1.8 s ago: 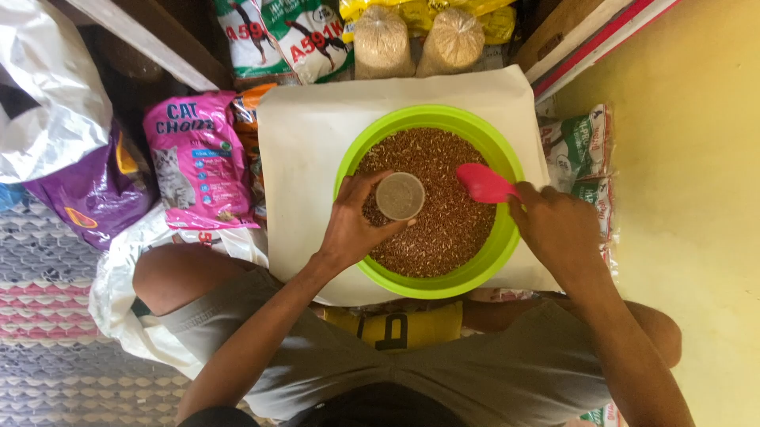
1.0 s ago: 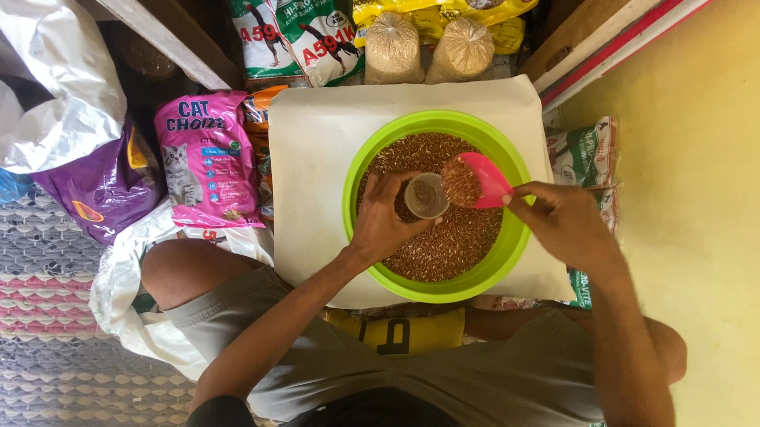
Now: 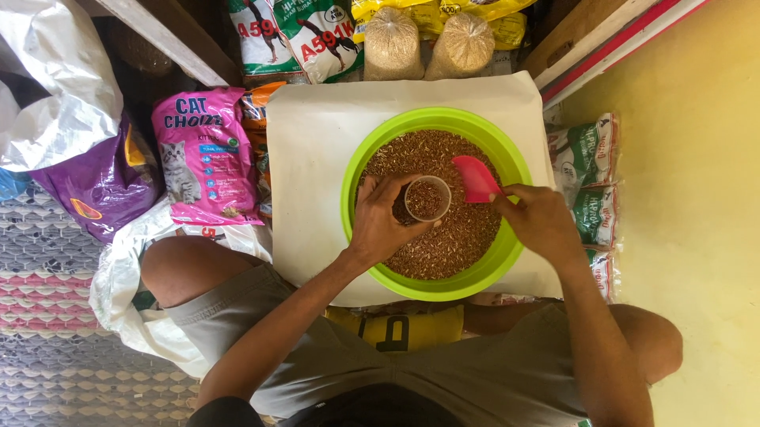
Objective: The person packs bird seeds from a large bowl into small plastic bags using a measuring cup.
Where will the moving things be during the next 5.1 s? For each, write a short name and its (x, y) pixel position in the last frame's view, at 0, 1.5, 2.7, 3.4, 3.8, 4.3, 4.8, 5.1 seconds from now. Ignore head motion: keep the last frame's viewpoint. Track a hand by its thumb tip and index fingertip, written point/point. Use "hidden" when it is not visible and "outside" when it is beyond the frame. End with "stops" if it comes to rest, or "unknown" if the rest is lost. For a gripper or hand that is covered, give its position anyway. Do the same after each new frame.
pink plastic scoop: (482, 183) (487, 175) (481, 177) (472, 189) (489, 178) (489, 174) (477, 184) (461, 204)
right hand: (495, 195)/(498, 200) (508, 191)/(507, 195) (498, 192)/(497, 194) (487, 212)/(490, 197) (504, 191)/(511, 185) (509, 192)/(510, 195) (494, 206)/(499, 193) (477, 223)/(482, 210)

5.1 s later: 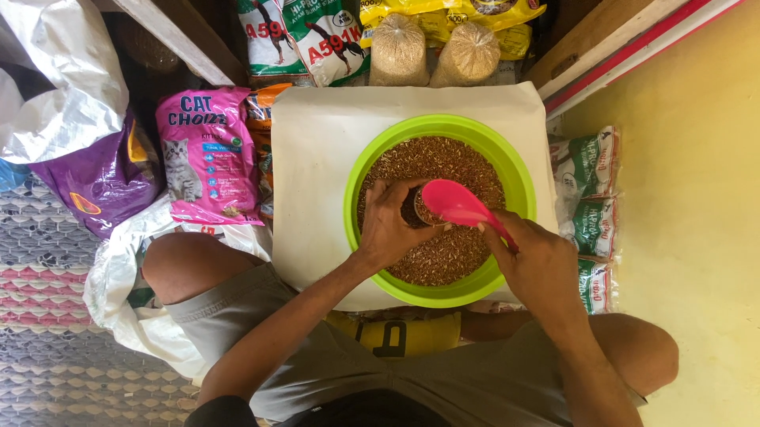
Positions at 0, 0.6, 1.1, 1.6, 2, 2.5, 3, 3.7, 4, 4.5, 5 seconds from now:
pink plastic scoop: (468, 210) (468, 201) (476, 208) (483, 197) (465, 203) (467, 207) (477, 191) (499, 208) stops
clear plastic measuring cup: (425, 205) (431, 212) (430, 208) (433, 210) (426, 210) (426, 211) (434, 210) (440, 212) stops
left hand: (444, 226)/(425, 184) (442, 231)/(426, 189) (441, 227)/(427, 187) (443, 229)/(429, 189) (440, 227)/(424, 188) (442, 228)/(426, 188) (445, 232)/(429, 185) (413, 209)/(410, 195) (399, 195)/(400, 188) (395, 194)/(395, 189) (397, 204)/(395, 192)
right hand: (483, 229)/(488, 216) (490, 218)/(488, 208) (493, 226)/(498, 217) (502, 220)/(506, 213) (488, 221)/(487, 221) (489, 221)/(492, 227) (497, 216)/(495, 211) (461, 323)/(458, 329) (374, 306)/(382, 300) (361, 299)/(366, 285) (398, 335)/(402, 333)

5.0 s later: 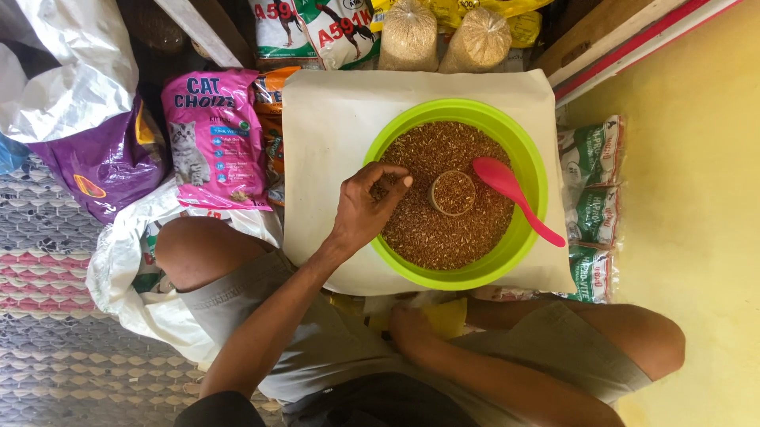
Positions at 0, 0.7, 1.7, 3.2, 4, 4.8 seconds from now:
small clear plastic bag: hidden (406, 307) (409, 232) (451, 157) (419, 158) (378, 150)
left hand: (406, 187)/(405, 175) (402, 254)/(422, 228) (406, 212)/(403, 181) (424, 174)/(428, 187) (385, 153)/(391, 160) (371, 164)/(360, 138)
right hand: (397, 322)/(400, 320) (434, 317)/(421, 322) (443, 244)/(439, 245) (497, 152)/(482, 156) (453, 165)/(444, 160) (415, 174)/(420, 138)

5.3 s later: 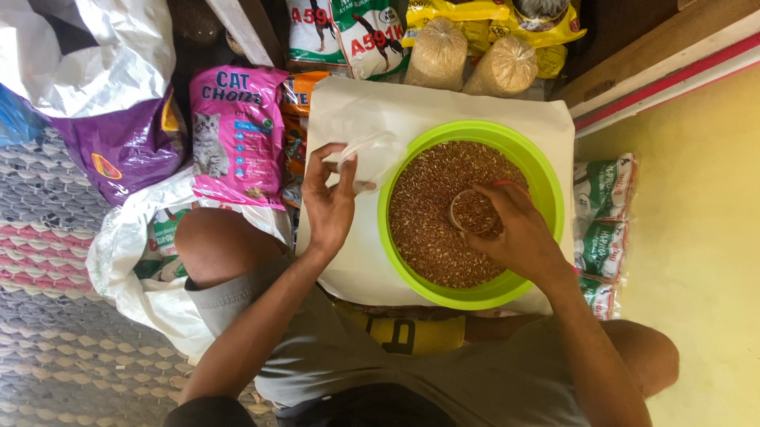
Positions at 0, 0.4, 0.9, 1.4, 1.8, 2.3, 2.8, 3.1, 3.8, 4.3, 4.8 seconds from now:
clear plastic measuring cup: (473, 212) (441, 205) (399, 193) (397, 187) (389, 182) stops
small clear plastic bag: (367, 158) (365, 174) (357, 161) (353, 168) (347, 174) (345, 176) (349, 179) (354, 181) (361, 178) stops
left hand: (349, 156)/(345, 142) (350, 171)/(344, 171) (352, 171)/(351, 165) (356, 181)/(360, 178) (358, 184)/(361, 186) stops
right hand: (461, 236)/(475, 184) (429, 237)/(443, 178) (393, 224)/(399, 158) (389, 217)/(395, 160) (381, 215)/(386, 156) (384, 214)/(390, 151) (381, 214)/(388, 156) (387, 214)/(390, 157) (388, 210)/(399, 150) (389, 212)/(396, 155) (387, 214)/(392, 160)

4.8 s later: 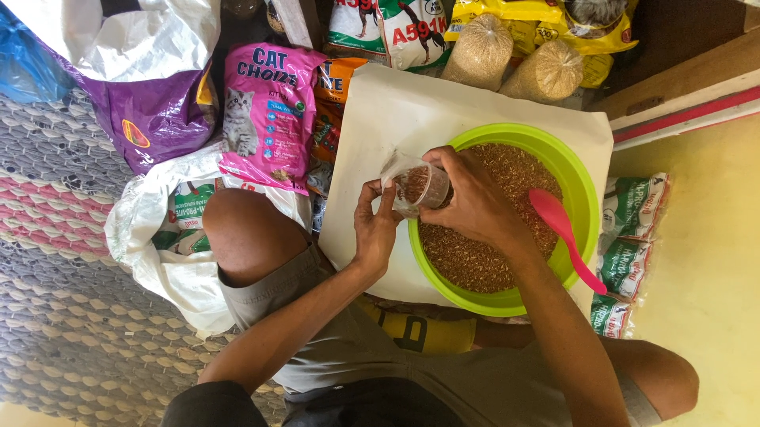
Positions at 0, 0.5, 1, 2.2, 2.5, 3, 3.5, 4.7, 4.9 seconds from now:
clear plastic measuring cup: (424, 185) (422, 183) (418, 183) (412, 183) (426, 166) (475, 215) (488, 202) (501, 222) (496, 223)
left hand: (389, 177)/(395, 186) (389, 179)/(395, 188) (387, 179)/(392, 187) (385, 179)/(389, 188) (389, 180)/(375, 186) (476, 245)/(465, 181) (492, 228)/(492, 169) (512, 243)/(505, 197) (508, 247)/(499, 197)
right hand: (418, 216)/(429, 161) (416, 215)/(425, 158) (411, 211)/(417, 156) (402, 206)/(405, 152) (419, 184)/(432, 133) (466, 248)/(489, 190) (558, 245)/(571, 232) (583, 245)/(574, 242) (571, 244)/(568, 239)

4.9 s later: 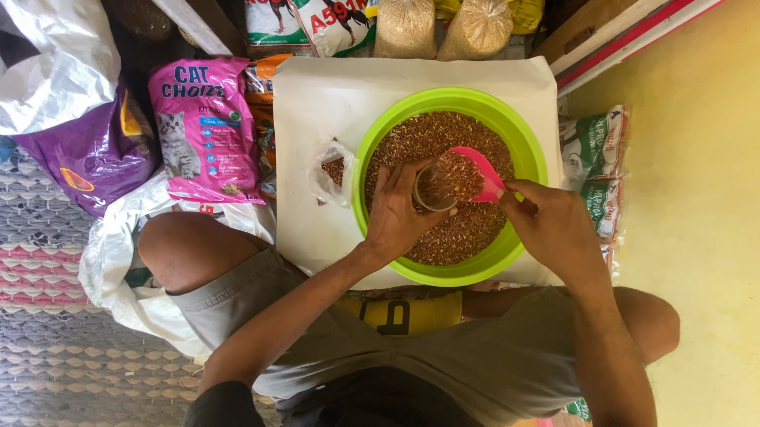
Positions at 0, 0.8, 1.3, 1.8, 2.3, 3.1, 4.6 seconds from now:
pink plastic scoop: (483, 179) (502, 165) (494, 168) (510, 155) (498, 169) stops
right hand: (505, 194)/(504, 189) (521, 184)/(525, 173) (519, 183)/(513, 183) (532, 175)/(536, 162) (520, 184)/(515, 181) (505, 183)/(502, 180) (517, 190)/(515, 186)

